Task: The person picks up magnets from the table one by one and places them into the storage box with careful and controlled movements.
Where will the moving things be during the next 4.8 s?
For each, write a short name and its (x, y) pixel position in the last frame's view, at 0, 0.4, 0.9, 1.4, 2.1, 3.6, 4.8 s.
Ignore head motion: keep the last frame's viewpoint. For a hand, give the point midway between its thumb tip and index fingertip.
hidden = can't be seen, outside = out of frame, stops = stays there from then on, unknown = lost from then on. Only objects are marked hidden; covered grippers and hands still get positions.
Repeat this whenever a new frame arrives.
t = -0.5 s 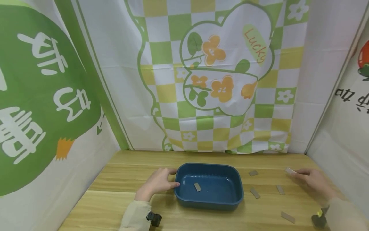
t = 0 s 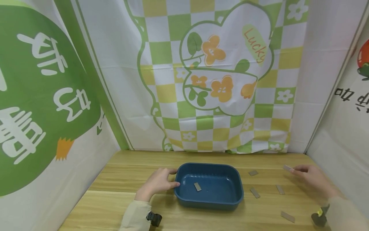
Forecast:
flat silver rectangular magnet: (289, 169) (287, 168) (285, 167) (282, 165) (277, 164) (259, 163) (249, 162)
right hand: (284, 170) (283, 169) (281, 167) (278, 166) (273, 165) (256, 163) (245, 161)

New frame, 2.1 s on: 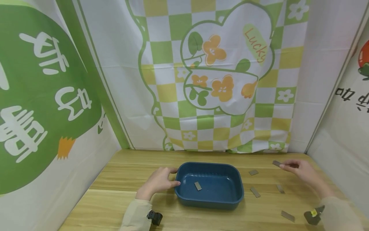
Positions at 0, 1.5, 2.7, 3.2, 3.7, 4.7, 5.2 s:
flat silver rectangular magnet: (277, 164) (259, 162) (249, 161) (243, 161) (238, 160) (227, 161) (222, 162)
right hand: (273, 165) (256, 162) (245, 161) (240, 161) (234, 159) (224, 161) (219, 161)

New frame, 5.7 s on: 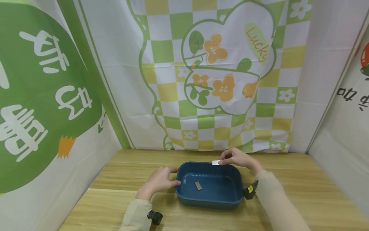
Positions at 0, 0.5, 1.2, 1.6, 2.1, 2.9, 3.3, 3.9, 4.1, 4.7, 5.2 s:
flat silver rectangular magnet: (217, 162) (212, 164) (208, 169) (208, 170) (208, 173) (194, 184) stops
right hand: (214, 162) (210, 163) (207, 167) (206, 169) (205, 172) (205, 170) (208, 166) (213, 164) (215, 164) (222, 162) (229, 162)

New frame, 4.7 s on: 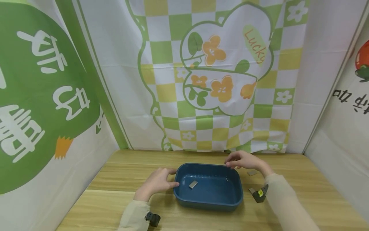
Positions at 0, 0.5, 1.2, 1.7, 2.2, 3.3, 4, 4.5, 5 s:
right hand: (220, 162) (227, 162) (236, 164) (244, 166) (252, 169) (265, 176) (270, 180) (273, 184) (274, 185)

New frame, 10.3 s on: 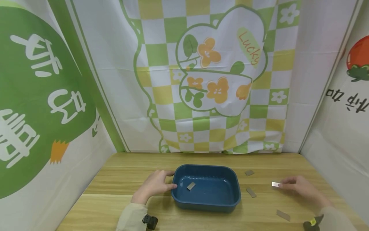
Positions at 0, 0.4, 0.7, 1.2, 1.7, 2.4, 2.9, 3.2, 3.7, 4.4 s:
flat silver rectangular magnet: (276, 184) (275, 183) (274, 182) (271, 179) (267, 176) (260, 175) (255, 173) (254, 172) (247, 170) (239, 168)
right hand: (272, 183) (271, 182) (270, 180) (267, 177) (263, 175) (256, 172) (251, 171) (250, 171) (244, 168) (236, 167)

